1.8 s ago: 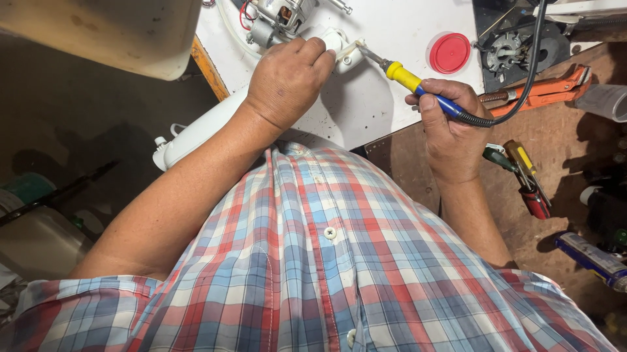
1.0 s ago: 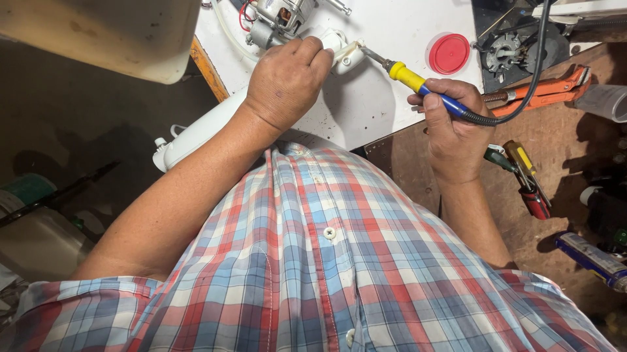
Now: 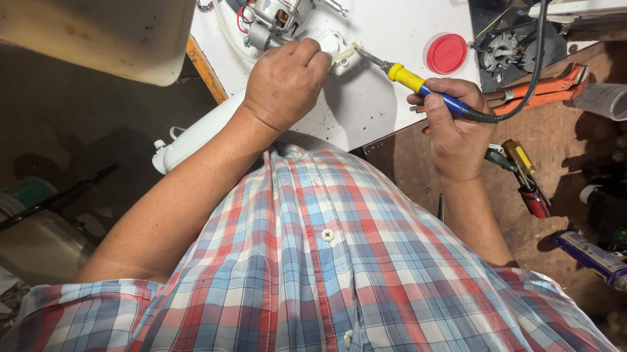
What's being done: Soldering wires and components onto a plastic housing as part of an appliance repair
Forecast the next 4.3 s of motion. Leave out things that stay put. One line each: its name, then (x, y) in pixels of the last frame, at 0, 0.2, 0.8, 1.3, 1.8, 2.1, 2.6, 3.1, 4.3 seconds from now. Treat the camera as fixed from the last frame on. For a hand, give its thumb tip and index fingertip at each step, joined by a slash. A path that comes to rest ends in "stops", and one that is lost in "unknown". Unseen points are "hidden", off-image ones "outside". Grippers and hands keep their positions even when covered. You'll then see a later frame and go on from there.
yellow and blue soldering iron: (417, 85) (420, 82) (415, 82) (420, 84) (439, 81) stops
thin white plastic strip: (341, 57) (341, 57) (337, 49) (332, 41) (333, 44) stops
left hand: (307, 62)/(314, 71) (308, 60)/(315, 68) (303, 53)/(312, 60) (284, 49)/(300, 60) (317, 47)/(310, 53) (321, 49)/(314, 53) (323, 47)/(315, 51) (323, 48)/(318, 47) (320, 50)/(321, 47)
right hand: (432, 94)/(433, 85) (434, 92)/(435, 83) (426, 92)/(428, 83) (437, 95)/(438, 87) (460, 87)/(462, 81) (457, 88)/(458, 81) (460, 87)/(462, 80) (460, 86)/(459, 80) (456, 87)/(450, 81)

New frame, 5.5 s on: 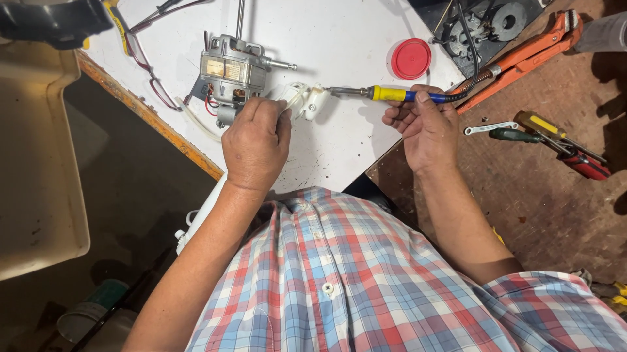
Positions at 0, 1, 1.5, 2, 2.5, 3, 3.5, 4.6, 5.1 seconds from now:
yellow and blue soldering iron: (402, 95) (403, 95) (404, 96) (404, 96) (404, 98) (404, 95) (400, 95) (385, 101) (393, 96)
right hand: (420, 93)/(414, 89) (422, 93)/(415, 89) (423, 94)/(416, 90) (423, 95)/(417, 89) (424, 97)/(424, 93) (423, 95)/(425, 90) (419, 96)/(424, 90) (401, 102)/(405, 94) (413, 98)/(416, 88)

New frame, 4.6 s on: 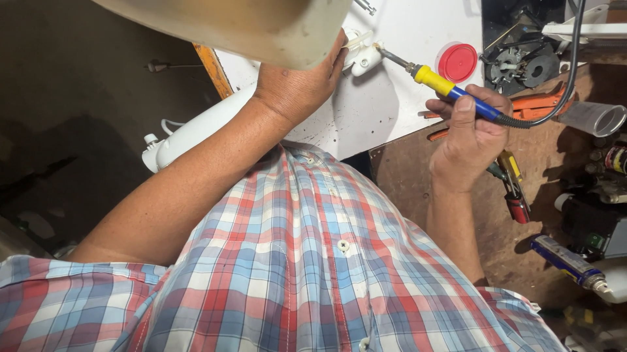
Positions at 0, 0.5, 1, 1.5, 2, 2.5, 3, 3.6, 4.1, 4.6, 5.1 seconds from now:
yellow and blue soldering iron: (449, 89) (459, 88) (466, 90) (463, 95) (450, 98) (455, 89) (446, 84) (448, 83) (453, 85) (454, 78) (457, 86)
thin white plastic strip: (356, 41) (358, 36) (348, 35) (279, 97) (301, 122) (311, 125) (313, 128) (312, 126) (311, 124) (312, 123) (310, 116)
long white plastic housing: (247, 104) (247, 104) (247, 104) (261, 95) (270, 109) (269, 117) (266, 122) (266, 121) (268, 121) stops
left hand: (340, 43)/(327, 48) (340, 51)/(324, 45) (332, 69)/(310, 51) (282, 106)/(256, 81) (294, 125)/(273, 102) (299, 126)/(279, 100) (297, 121)/(284, 94) (299, 124)/(282, 97) (301, 125)/(281, 98) (304, 125)/(283, 96) (303, 119)/(279, 93)
right hand: (467, 96)/(469, 91) (480, 98)/(482, 89) (491, 98)/(488, 90) (488, 103)/(486, 93) (474, 107)/(474, 98) (478, 99)/(484, 93) (468, 88)/(471, 84) (471, 88)/(474, 83) (477, 90)/(478, 85) (481, 79)/(479, 78) (480, 93)/(481, 87)

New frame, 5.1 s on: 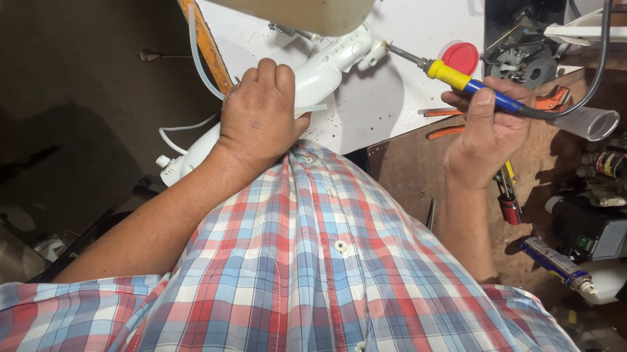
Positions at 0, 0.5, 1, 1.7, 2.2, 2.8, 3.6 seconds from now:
yellow and blue soldering iron: (463, 82) (459, 83) (460, 81) (478, 87) (475, 91) (499, 105) (503, 143)
thin white plastic strip: (310, 110) (307, 104) (306, 103) (305, 102) (304, 102) (298, 98) (308, 101)
right hand: (487, 90)/(488, 84) (481, 93)/(482, 85) (482, 90)/(482, 84) (504, 97)/(502, 90) (501, 100)/(498, 92) (529, 111)/(513, 103) (535, 150)/(522, 136)

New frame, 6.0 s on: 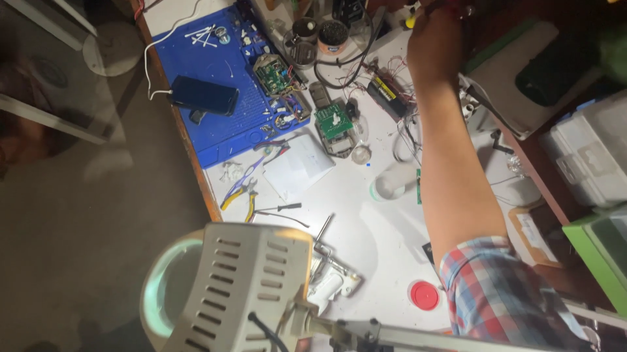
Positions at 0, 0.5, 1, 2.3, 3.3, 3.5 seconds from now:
long white plastic housing: hidden hidden (305, 318) (284, 337) stops
right hand: (424, 11)/(430, 16) (375, 109)/(399, 89) unknown

